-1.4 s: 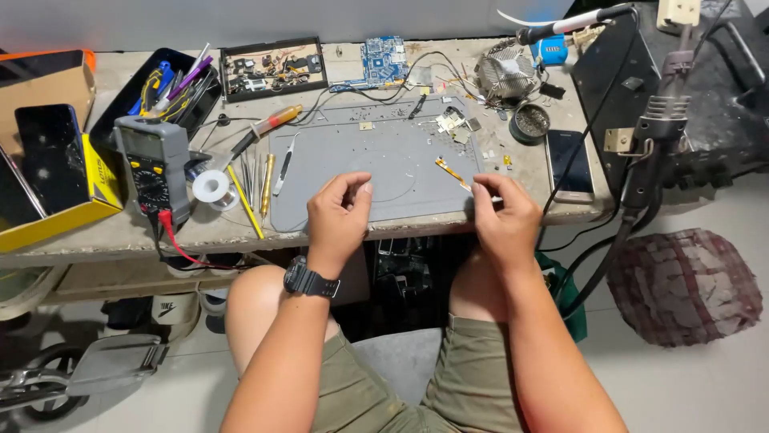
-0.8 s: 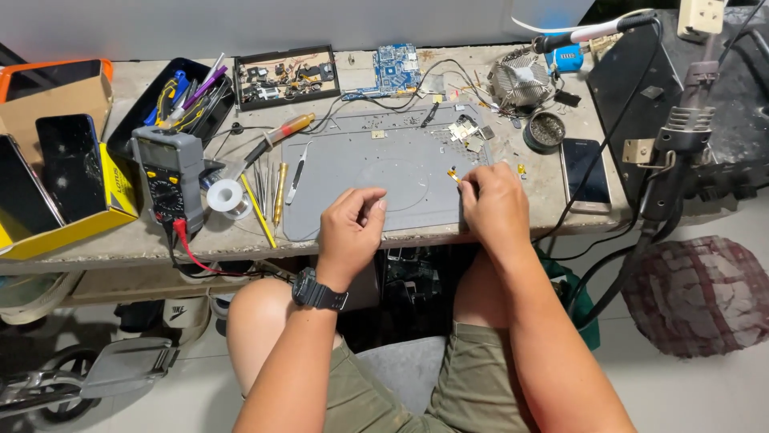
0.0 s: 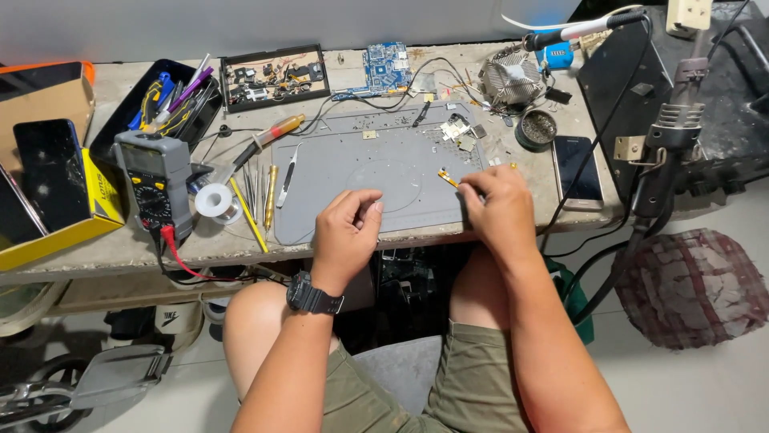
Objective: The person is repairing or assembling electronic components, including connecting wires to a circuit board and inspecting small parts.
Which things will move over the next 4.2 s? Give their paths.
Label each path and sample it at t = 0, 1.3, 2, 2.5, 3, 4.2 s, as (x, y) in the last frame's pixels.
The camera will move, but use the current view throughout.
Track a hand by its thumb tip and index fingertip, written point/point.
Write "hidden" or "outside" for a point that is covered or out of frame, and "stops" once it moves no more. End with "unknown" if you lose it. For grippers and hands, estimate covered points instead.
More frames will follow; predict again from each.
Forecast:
left hand: (376, 205)/(380, 198) (476, 256)/(487, 251) (490, 252)/(499, 243) (419, 205)/(425, 198) stops
right hand: (463, 189)/(463, 182) (590, 318)/(584, 316) (583, 318)/(566, 317) (485, 133)/(474, 119) (488, 129)/(478, 118) (473, 123)/(471, 118)

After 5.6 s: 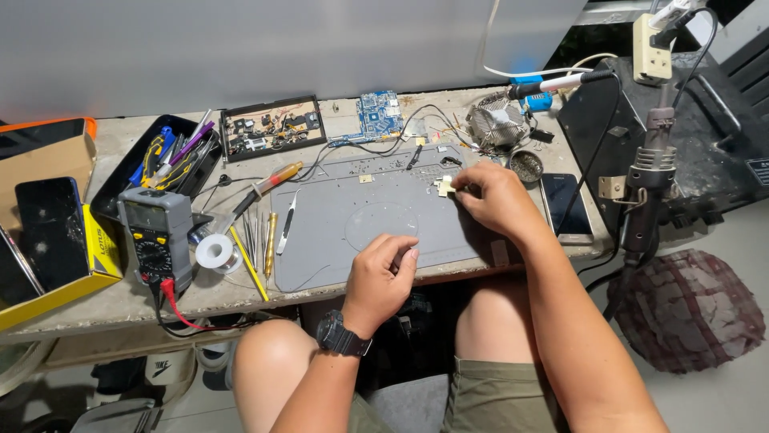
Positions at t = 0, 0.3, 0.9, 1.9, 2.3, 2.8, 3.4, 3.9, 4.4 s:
small black component: (451, 160) (449, 160) hidden (406, 238) hidden hidden hidden hidden hidden
left hand: (411, 249)/(416, 241) (411, 250)/(416, 242) (411, 249)/(416, 241) (414, 247)/(412, 234) (399, 236)/(400, 240) (400, 237)/(404, 237) (397, 236)/(401, 234) stops
right hand: (459, 196)/(454, 186) (458, 160)/(456, 155) (469, 150)/(468, 149) (414, 244)/(408, 245) (445, 188)/(440, 184) (452, 156)/(452, 152) (449, 151)/(454, 149) (447, 147)/(442, 144) (431, 152)/(422, 147)

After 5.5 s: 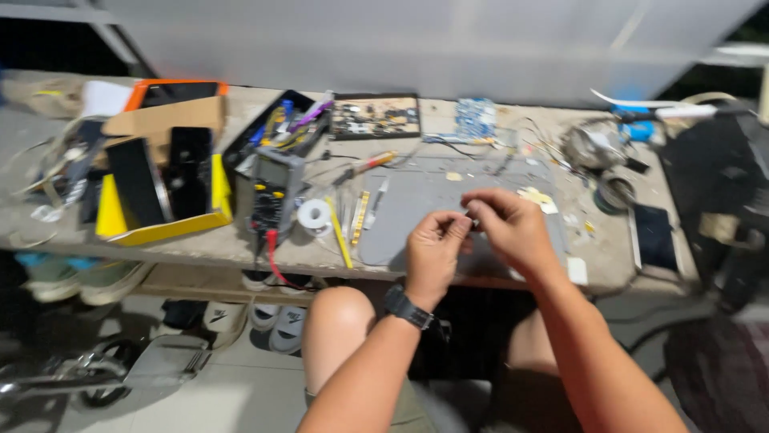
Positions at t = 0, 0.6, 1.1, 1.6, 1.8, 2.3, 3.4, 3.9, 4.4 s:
small black component: (472, 223) (525, 246) (573, 268) hidden hidden hidden hidden hidden hidden
left hand: (466, 216)/(464, 217) (552, 319)/(540, 317) (560, 285)/(556, 283) (554, 284)/(558, 282) (554, 284)/(560, 283) (554, 281)/(561, 281) (574, 322)/(575, 329) (573, 316)/(575, 320) (592, 317)/(599, 310)
right hand: (475, 204)/(467, 194) (558, 326)/(554, 307) (580, 273)/(574, 265) (574, 190)/(569, 184) (597, 186)/(593, 181) (587, 193)/(590, 195) (635, 395)/(634, 399) (618, 386)/(625, 393) (673, 301)/(663, 275)

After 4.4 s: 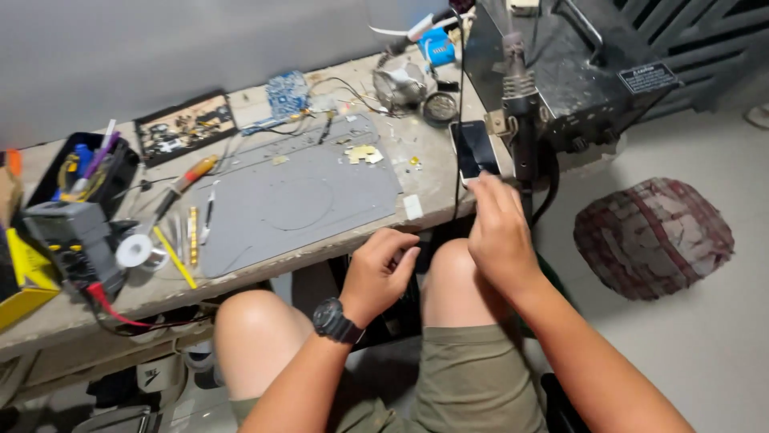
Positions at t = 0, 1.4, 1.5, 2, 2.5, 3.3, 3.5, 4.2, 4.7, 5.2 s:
left hand: (415, 246)/(418, 238) (285, 241)/(290, 237) (282, 248)/(286, 243) (285, 237)/(288, 231) (335, 242)/(337, 235) (321, 244)/(326, 237) (327, 244)/(331, 237) (325, 239)/(329, 232) (324, 238)/(328, 232) (319, 239)/(323, 232)
right hand: (484, 204)/(470, 184) (375, 263)/(385, 254) (376, 267)/(385, 262) (369, 298)/(378, 296) (414, 235)/(409, 229) (418, 179)/(413, 166) (408, 163)/(389, 148) (416, 172)/(399, 160) (402, 179)/(394, 177) (411, 169)/(405, 170)

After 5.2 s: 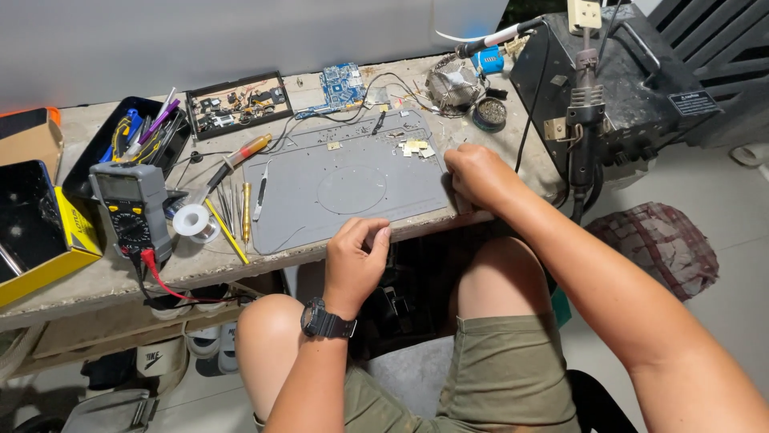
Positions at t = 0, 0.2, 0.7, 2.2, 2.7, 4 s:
left hand: (385, 229)/(389, 223) (385, 229)/(389, 224) (408, 239)/(413, 233) (446, 266)/(444, 270) (393, 274)/(388, 279) (318, 242)/(318, 234)
right hand: (461, 172)/(456, 172) (464, 164)/(464, 160) (550, 254)/(546, 244) (555, 316)/(555, 312) (446, 243)/(449, 242) (364, 210)/(358, 206)

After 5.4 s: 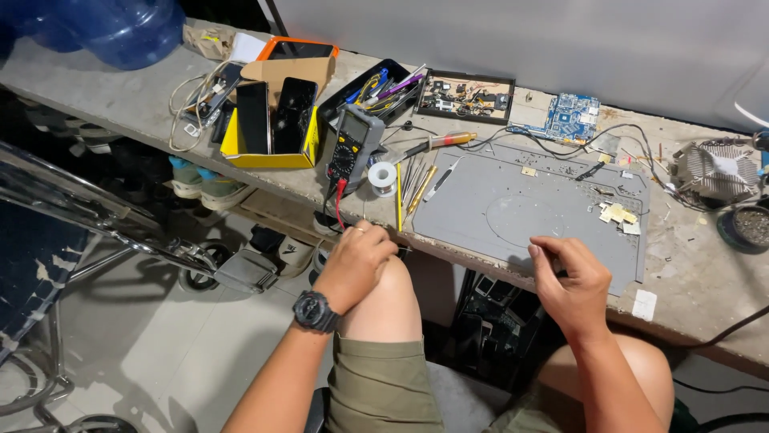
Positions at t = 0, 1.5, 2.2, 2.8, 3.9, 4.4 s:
left hand: (387, 255)/(389, 257) (483, 181)/(491, 178) (484, 178)/(491, 174) (480, 178)/(488, 174) stops
right hand: (533, 245)/(532, 240) (558, 244)/(555, 240) (555, 243)/(552, 239) (560, 211)/(557, 203) (558, 173)/(564, 177) (620, 187)/(623, 183)

